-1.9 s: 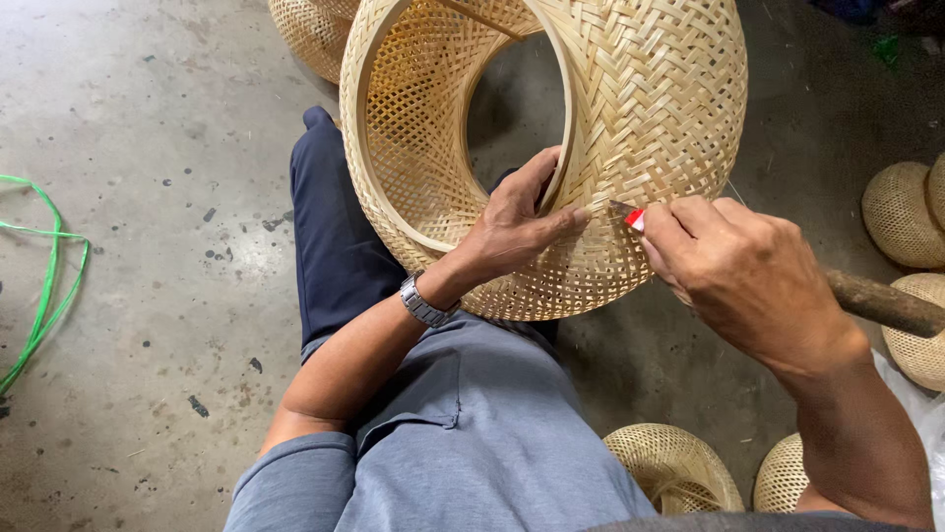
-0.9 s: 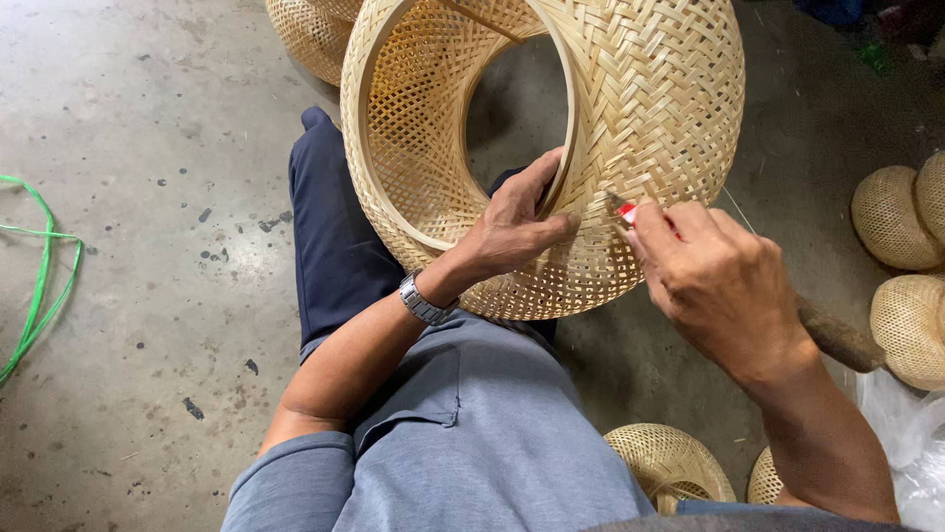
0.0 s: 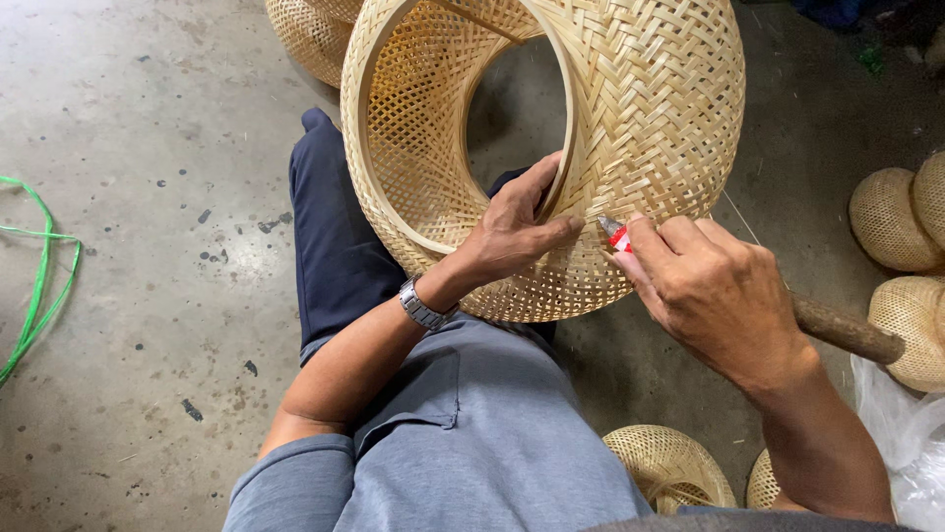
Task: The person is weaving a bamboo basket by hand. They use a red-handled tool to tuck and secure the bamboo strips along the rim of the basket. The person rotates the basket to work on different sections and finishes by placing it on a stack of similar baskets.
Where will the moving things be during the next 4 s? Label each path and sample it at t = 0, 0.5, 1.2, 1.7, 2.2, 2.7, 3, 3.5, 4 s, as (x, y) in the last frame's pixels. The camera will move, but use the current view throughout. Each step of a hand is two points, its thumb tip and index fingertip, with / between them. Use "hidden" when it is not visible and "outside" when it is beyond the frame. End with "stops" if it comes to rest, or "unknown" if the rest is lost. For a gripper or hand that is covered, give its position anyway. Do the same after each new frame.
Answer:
red-wrapped knife with wooden handle: (620, 238) (607, 243) (610, 248) (635, 246) (627, 243) (623, 241) (630, 241) (766, 177) (635, 249)
right hand: (621, 263)/(638, 227) (605, 270)/(604, 202) (609, 262)/(598, 217) (626, 263)/(621, 197) (624, 269)/(590, 198) (626, 263)/(590, 217) (632, 262)/(598, 232) (733, 181)/(781, 147) (631, 275)/(654, 236)

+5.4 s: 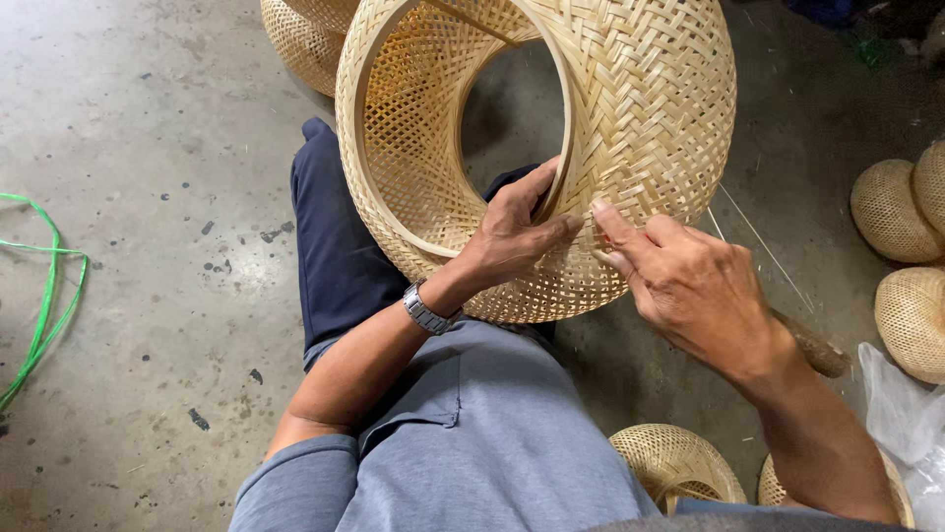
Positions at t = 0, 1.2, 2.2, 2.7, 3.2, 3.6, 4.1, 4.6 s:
red-wrapped knife with wooden handle: (611, 239) (615, 229) (642, 230) (627, 226) (621, 220) (633, 220) (626, 222) (638, 224)
left hand: (581, 222)/(590, 162) (586, 233)/(591, 161) (585, 218)/(587, 184) (587, 222)/(587, 164) (585, 218)/(591, 156) (587, 215)/(591, 156) (592, 216)/(595, 155) (587, 214)/(590, 183)
right hand: (610, 261)/(601, 209) (654, 236)/(654, 227) (648, 254)/(667, 237) (639, 251)/(653, 225) (652, 238)/(660, 236) (643, 246)/(658, 224) (658, 238)/(663, 220) (642, 246)/(667, 237)

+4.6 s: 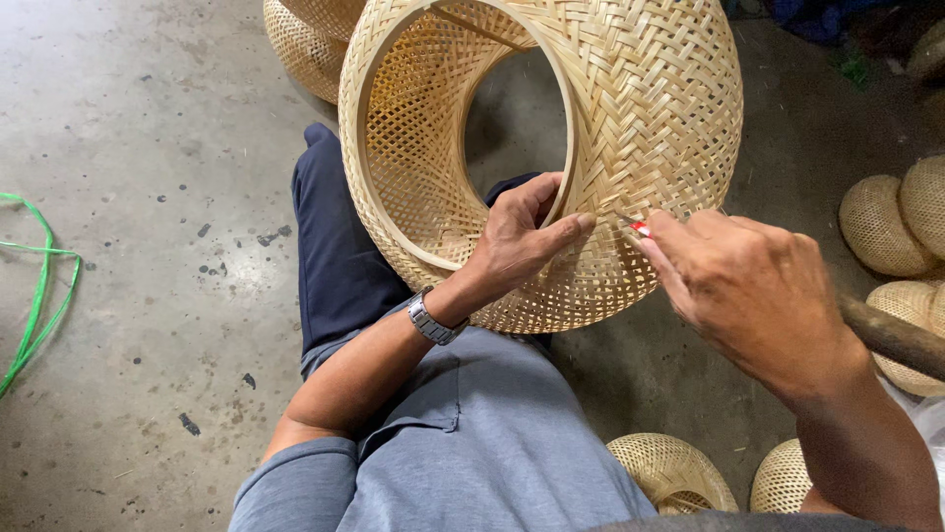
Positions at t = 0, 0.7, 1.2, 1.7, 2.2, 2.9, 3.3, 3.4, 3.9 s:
red-wrapped knife with wooden handle: (641, 228) (635, 219) (632, 226) (695, 226) (707, 215) (672, 266) (674, 252) (643, 237) (631, 230)
left hand: (589, 218)/(592, 187) (593, 221)/(598, 161) (588, 214)/(597, 161) (589, 210)/(597, 184) (598, 208)/(589, 189) (585, 206)/(593, 182) stops
right hand: (644, 249)/(668, 241) (646, 242)/(672, 229) (656, 241)/(657, 201) (680, 243)/(703, 207) (688, 228)/(722, 156) (671, 295)/(643, 239) (666, 269)/(682, 233) (640, 263)/(659, 216) (629, 256)/(645, 206)

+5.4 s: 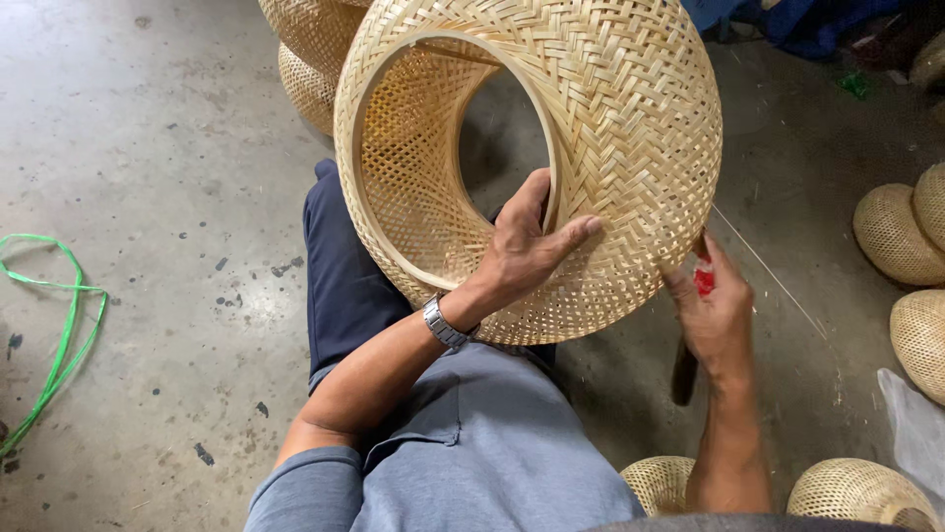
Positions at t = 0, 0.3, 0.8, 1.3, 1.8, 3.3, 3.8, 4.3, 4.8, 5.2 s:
red-wrapped knife with wooden handle: (704, 276) (672, 288) (675, 288) (683, 300) (678, 262) (671, 296) (644, 263) (591, 244) stops
left hand: (597, 222)/(581, 181) (586, 241)/(573, 196) (588, 241)/(580, 201) (588, 230)/(579, 173) (575, 196)/(580, 193) (529, 194)/(549, 186) (548, 220)/(551, 179) (555, 235)/(554, 185) stops
right hand: (665, 267)/(682, 232) (626, 277)/(658, 232) (623, 277)/(646, 245) (690, 284)/(678, 265) (665, 275)/(677, 214) (674, 299)/(675, 255) (633, 276)/(638, 219) (601, 263)/(607, 220) (595, 270)/(598, 221) (586, 276)/(597, 232)

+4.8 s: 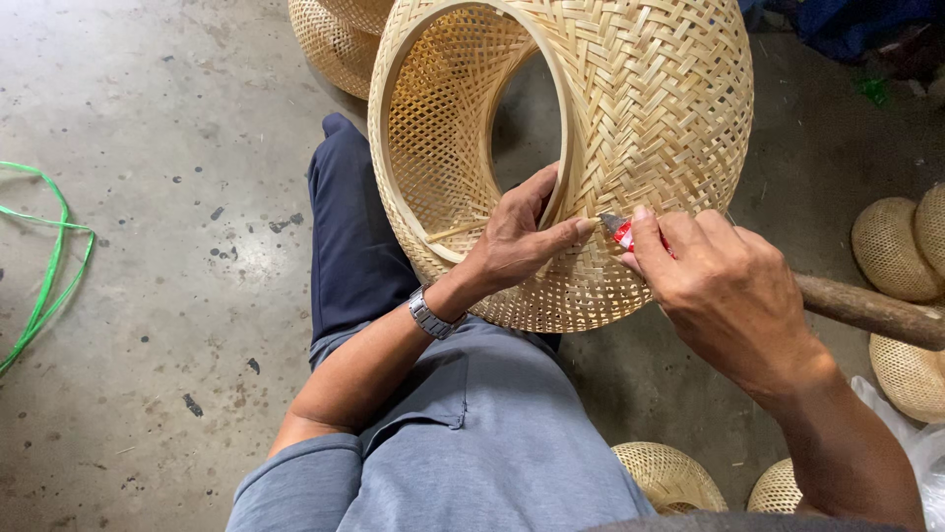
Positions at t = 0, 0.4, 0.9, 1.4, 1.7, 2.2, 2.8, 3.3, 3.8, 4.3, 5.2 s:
red-wrapped knife with wooden handle: (626, 235) (625, 238) (644, 228) (630, 238) (630, 239) (624, 235) (622, 240) (626, 240) (628, 239) (620, 229) (682, 231)
left hand: (588, 225)/(593, 167) (589, 224)/(594, 166) (589, 227)/(593, 165) (588, 222)/(594, 170) (589, 223)/(595, 170) (589, 220)/(592, 170) (590, 220)/(590, 168) (592, 226)/(592, 172) (595, 231)/(594, 178) (595, 226)/(597, 174) (587, 213)/(594, 188)
right hand: (632, 264)/(642, 212) (621, 268)/(639, 224) (636, 252)/(655, 219) (630, 266)/(642, 217) (631, 267)/(641, 218) (627, 261)/(640, 218) (634, 265)/(641, 224) (653, 260)/(664, 242) (666, 253)/(668, 243) (658, 237)/(676, 247) (678, 248)/(699, 208)

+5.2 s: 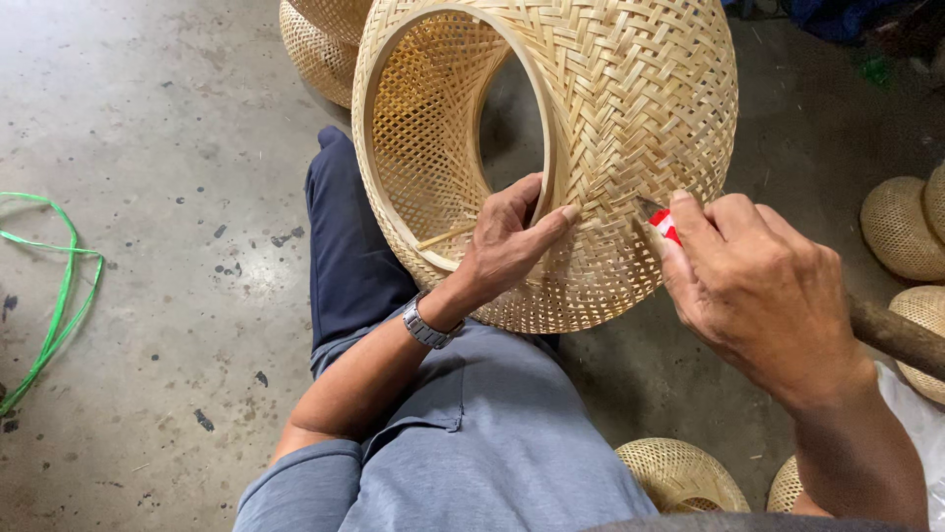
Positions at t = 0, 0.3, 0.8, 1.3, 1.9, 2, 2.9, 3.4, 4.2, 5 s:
red-wrapped knife with wooden handle: (664, 225) (635, 229) (662, 226) (626, 216) (625, 213) (625, 213) (645, 214) (623, 229) (639, 220) (628, 236)
left hand: (573, 211)/(580, 186) (582, 209)/(580, 177) (582, 212)/(580, 176) (576, 205)/(573, 170) (585, 209)/(583, 166) (586, 211)/(584, 172) (568, 195)/(581, 166) (555, 174)/(578, 171) (555, 173)/(583, 165) (550, 168)/(582, 161)
right hand: (661, 242)/(680, 201) (639, 261)/(635, 204) (648, 252)/(623, 206) (632, 244)/(633, 196) (637, 235)/(647, 212) (636, 229)/(644, 207) (652, 236)/(650, 205) (624, 256)/(620, 197) (609, 245)/(592, 192) (620, 252)/(627, 178)

